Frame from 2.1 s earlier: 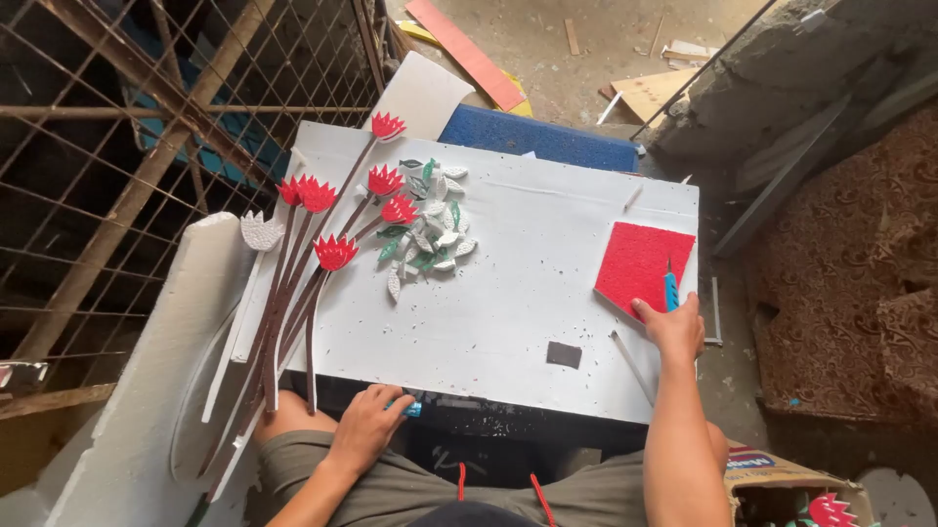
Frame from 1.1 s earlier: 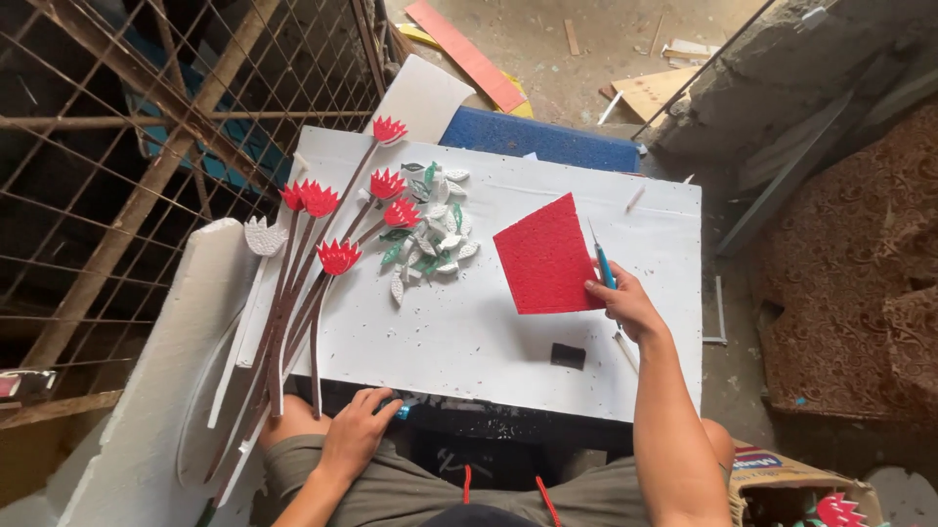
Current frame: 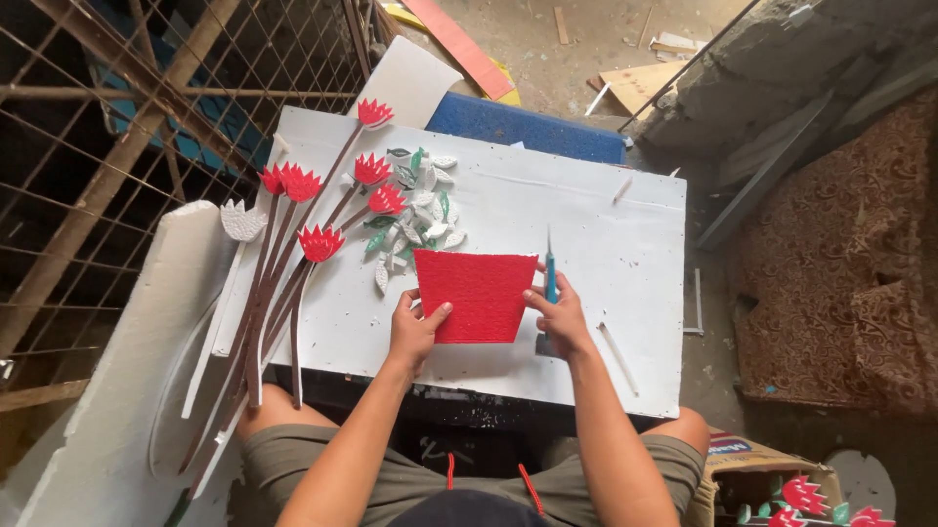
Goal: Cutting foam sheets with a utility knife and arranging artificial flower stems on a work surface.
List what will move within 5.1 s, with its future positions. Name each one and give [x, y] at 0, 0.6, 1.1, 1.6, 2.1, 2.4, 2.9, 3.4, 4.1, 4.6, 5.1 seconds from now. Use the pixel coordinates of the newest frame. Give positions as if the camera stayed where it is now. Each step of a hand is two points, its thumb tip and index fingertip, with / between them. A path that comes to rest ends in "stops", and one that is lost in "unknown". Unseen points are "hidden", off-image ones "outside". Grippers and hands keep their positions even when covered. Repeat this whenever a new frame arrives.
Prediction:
red foam sheet: [475, 296] [462, 335] [457, 325] stops
blue utility knife: [551, 275] [529, 293] [536, 302] [509, 305] [504, 308] [501, 305] [500, 297] [501, 295] [502, 300] [503, 315] [507, 335]
left hand: [450, 306]/[428, 292] [488, 292]/[480, 289] [487, 287]/[481, 265] stops
right hand: [523, 293]/[537, 265] [517, 306]/[514, 294] [529, 314]/[535, 306] [505, 322]/[509, 299] [497, 320]/[503, 294] [498, 322]/[506, 297] [494, 313]/[506, 291] [500, 321]/[507, 291] [503, 327]/[510, 300] [506, 342]/[512, 314] [509, 363]/[515, 334]

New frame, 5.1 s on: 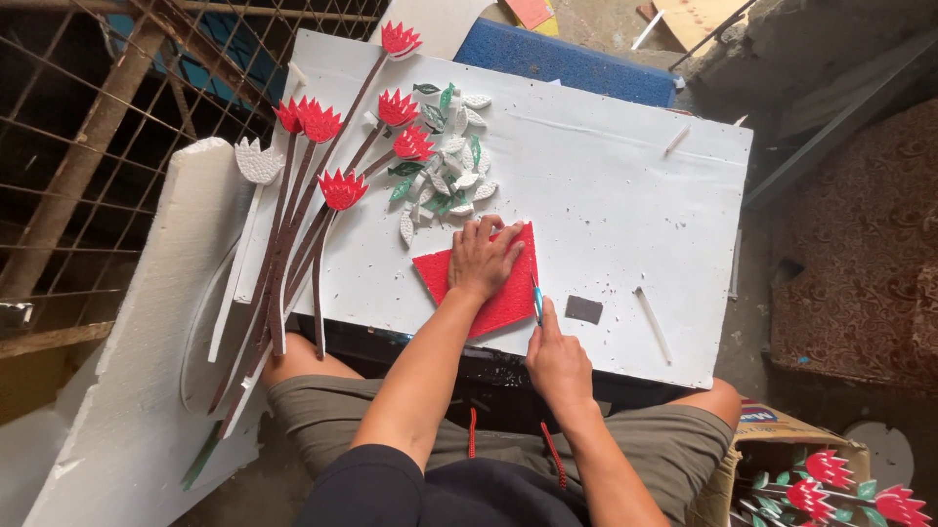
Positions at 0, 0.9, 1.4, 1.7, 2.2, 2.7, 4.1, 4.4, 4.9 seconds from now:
red foam sheet: [479, 281] [482, 282] [479, 283] [480, 282] [480, 282] [480, 281] [467, 325] [473, 304] [469, 293]
blue utility knife: [538, 302] [542, 359] [535, 266] [535, 263] [534, 260] [536, 289] [582, 351] [562, 326] [552, 314]
thin red foam strip: hidden hidden hidden hidden hidden hidden [534, 358] [509, 371] hidden
left hand: [520, 242]/[517, 225] [518, 243]/[516, 223] [520, 245]/[517, 224] [520, 244]/[520, 224] [520, 243]/[521, 224] [521, 243]/[520, 226] [454, 299]/[438, 279] [453, 279]/[421, 245] [450, 274]/[438, 243]
right hand: [538, 332]/[546, 301] [545, 398]/[556, 357] [532, 295]/[543, 261] [532, 292]/[543, 260] [531, 287]/[538, 254] [534, 319]/[541, 286] [555, 377]/[572, 383] [532, 347]/[545, 349] [539, 336]/[537, 343]

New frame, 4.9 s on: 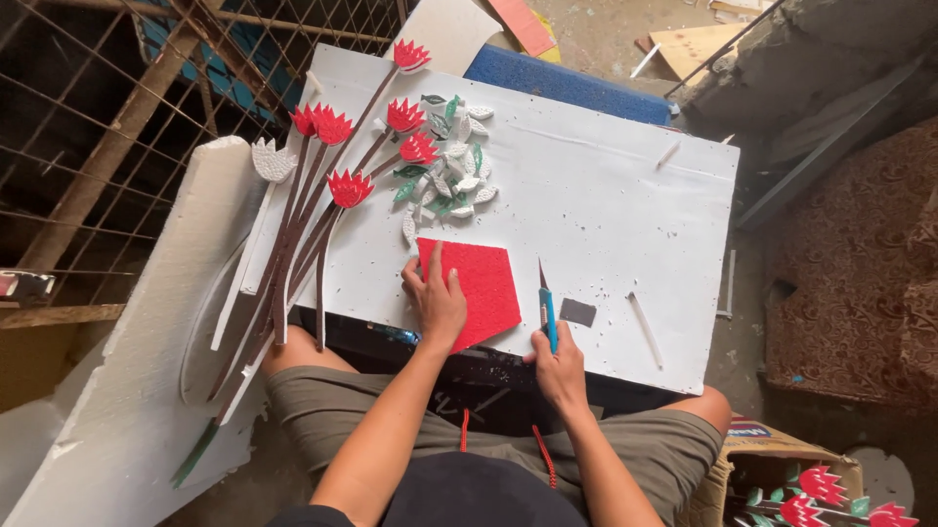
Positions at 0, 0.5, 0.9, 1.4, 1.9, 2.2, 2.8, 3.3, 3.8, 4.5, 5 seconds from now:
red foam sheet: [469, 293] [474, 277] [475, 268] [474, 268] [473, 266] stops
blue utility knife: [548, 313] [540, 287] [539, 275] [553, 286] [549, 285] [534, 274] [533, 267] [519, 256] [514, 257] stops
left hand: [452, 273]/[441, 244] [490, 266]/[487, 236] [504, 263]/[497, 234] [502, 268]/[494, 228] [501, 267]/[495, 227] [500, 264]/[499, 223] stops
right hand: [536, 333]/[534, 341] [538, 308]/[535, 302] [537, 296]/[530, 291] [547, 305]/[544, 292] [544, 307]/[542, 290] [532, 299]/[543, 263] [530, 287]/[539, 254] [524, 287]/[526, 252] [518, 285]/[520, 251] stops

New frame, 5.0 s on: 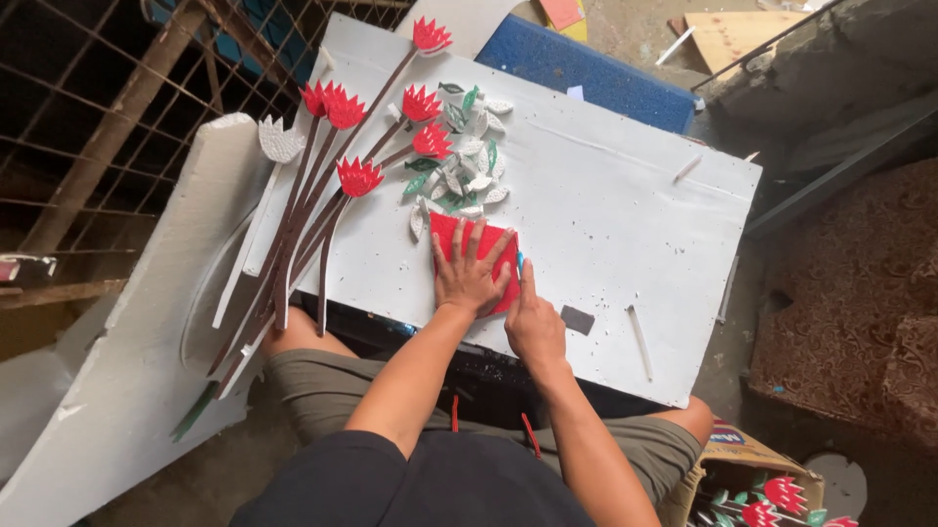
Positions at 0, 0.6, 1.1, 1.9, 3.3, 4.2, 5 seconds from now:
red foam sheet: [475, 265] [477, 261] [478, 261] [478, 261] [478, 264] [485, 309] [508, 282]
blue utility knife: [520, 265] [517, 277] [519, 292] [542, 323] [608, 365] [677, 340] [677, 340]
dark sandpaper square: [577, 319] [577, 319] [577, 319] [577, 319] [577, 319] [570, 332] [484, 399]
left hand: [504, 266]/[513, 232] [505, 258]/[511, 230] [505, 259]/[510, 230] [505, 259]/[510, 231] [508, 262]/[505, 227] [493, 303]/[492, 247] [471, 289]/[483, 264]
right hand: [520, 301]/[526, 262] [523, 314]/[528, 277] [526, 328]/[531, 290] [545, 359]/[550, 316] [606, 381]/[617, 348] [566, 342]/[572, 311] [481, 397]/[470, 399]

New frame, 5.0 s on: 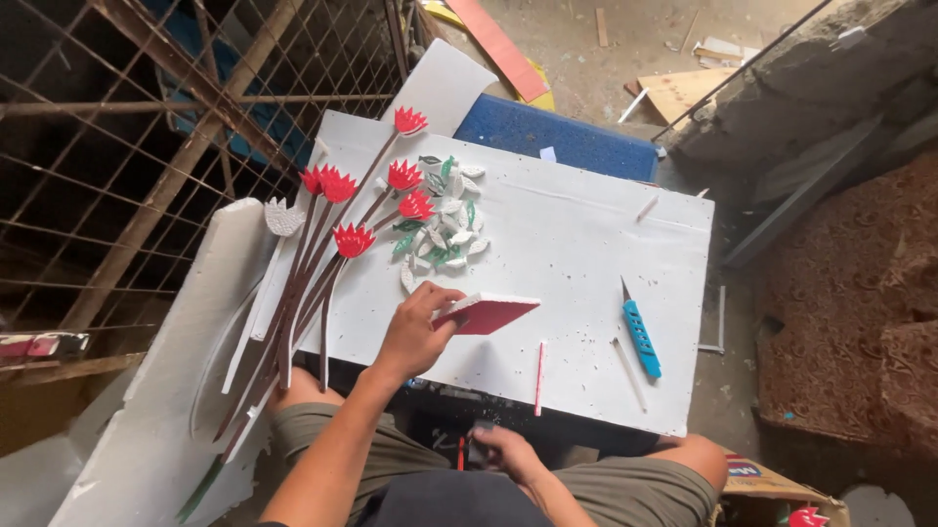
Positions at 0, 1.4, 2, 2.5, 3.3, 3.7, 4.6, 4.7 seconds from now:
red foam sheet: [487, 313] [493, 316] [514, 318] [494, 313] [484, 328] [482, 334] [479, 341] [485, 345]
dark sandpaper square: [482, 433] [550, 385] hidden hidden hidden hidden hidden hidden
left hand: [453, 323]/[463, 299] [475, 329]/[480, 305] [491, 329]/[499, 316] [472, 317]/[489, 306] [472, 324]/[473, 316] [487, 325]/[487, 317] [487, 334]/[485, 333] [484, 338]/[485, 335]
right hand: [480, 433]/[471, 437] [550, 393]/[545, 374] [557, 331]/[552, 302] [528, 308]/[522, 282] [570, 302]/[555, 273] [515, 311]/[491, 282] [506, 311]/[474, 291] [507, 310]/[475, 292]

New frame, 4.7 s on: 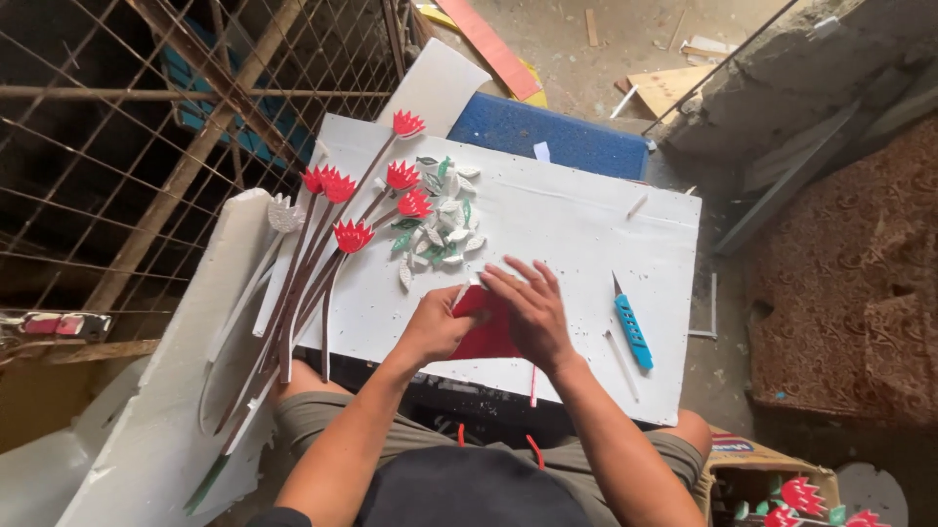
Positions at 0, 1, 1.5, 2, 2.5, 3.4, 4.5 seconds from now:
red foam sheet: [487, 324] [482, 318] [475, 318] [492, 316] [501, 314] [504, 309] [490, 312]
dark sandpaper square: hidden hidden hidden [545, 267] [545, 244] hidden hidden
left hand: [486, 317]/[486, 314] [477, 313]/[476, 305] [470, 316]/[469, 308] [480, 311]/[475, 297] [489, 319]/[485, 290] [486, 322]/[492, 301] [488, 307]/[492, 308]
right hand: [508, 290]/[477, 272] [510, 292]/[478, 273] [513, 293]/[486, 273] [563, 273]/[544, 249] [565, 260]/[547, 235] [489, 306]/[465, 289] [523, 282]/[507, 254]

